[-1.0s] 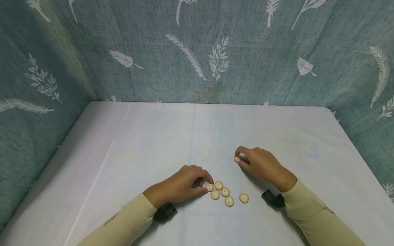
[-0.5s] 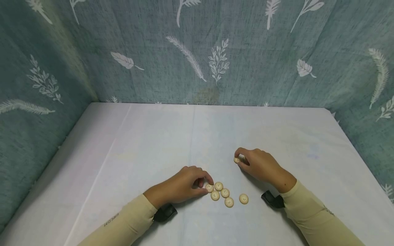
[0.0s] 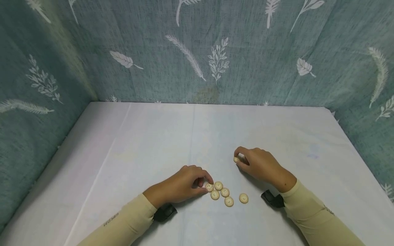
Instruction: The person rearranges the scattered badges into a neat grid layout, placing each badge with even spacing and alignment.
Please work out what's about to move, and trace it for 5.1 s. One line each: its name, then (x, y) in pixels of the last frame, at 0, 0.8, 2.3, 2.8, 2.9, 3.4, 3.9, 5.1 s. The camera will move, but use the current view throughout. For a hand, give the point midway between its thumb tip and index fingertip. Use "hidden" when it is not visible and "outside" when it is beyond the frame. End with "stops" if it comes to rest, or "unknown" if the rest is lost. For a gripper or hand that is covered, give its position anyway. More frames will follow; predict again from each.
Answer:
right hand: (231, 160) (227, 165) (219, 185) (217, 189) (217, 190) (219, 192) stops

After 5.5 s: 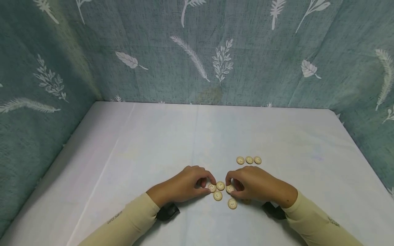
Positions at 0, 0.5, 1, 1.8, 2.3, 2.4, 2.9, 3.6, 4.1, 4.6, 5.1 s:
round cream button badge: (230, 189) (241, 186) (247, 181) (255, 172) (257, 171) (258, 171) (259, 170) stops
right hand: (224, 189) (235, 188) (242, 181) (250, 173) (251, 171) (252, 172) (253, 171) stops

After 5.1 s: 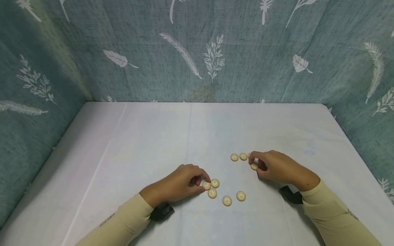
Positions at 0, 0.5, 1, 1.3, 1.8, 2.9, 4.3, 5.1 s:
right hand: (249, 167) (247, 168) (242, 180) (239, 189) (237, 196) (235, 196) (235, 194) (233, 188)

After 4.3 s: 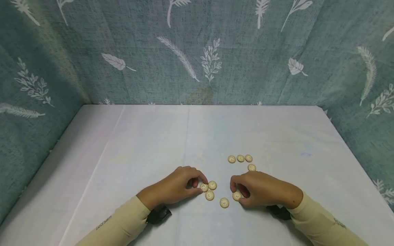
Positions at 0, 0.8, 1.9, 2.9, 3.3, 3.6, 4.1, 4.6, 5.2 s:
round cream button badge: (237, 195) (236, 189) (240, 178) (243, 171) stops
right hand: (232, 196) (230, 189) (235, 178) (238, 171) stops

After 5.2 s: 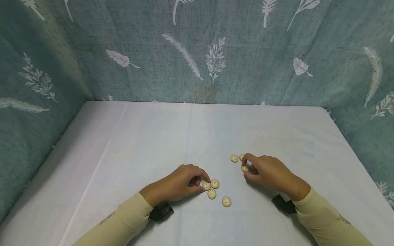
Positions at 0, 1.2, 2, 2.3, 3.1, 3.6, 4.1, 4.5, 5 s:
right hand: (239, 168) (224, 185) (219, 200) stops

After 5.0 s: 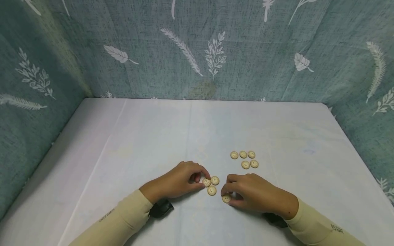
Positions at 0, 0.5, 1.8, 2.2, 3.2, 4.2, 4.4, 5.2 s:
round cream button badge: (226, 198) (226, 198) (226, 196) (227, 195) (228, 193) (229, 190) stops
right hand: (220, 199) (220, 198) (220, 196) (221, 195) (223, 192) (223, 190) stops

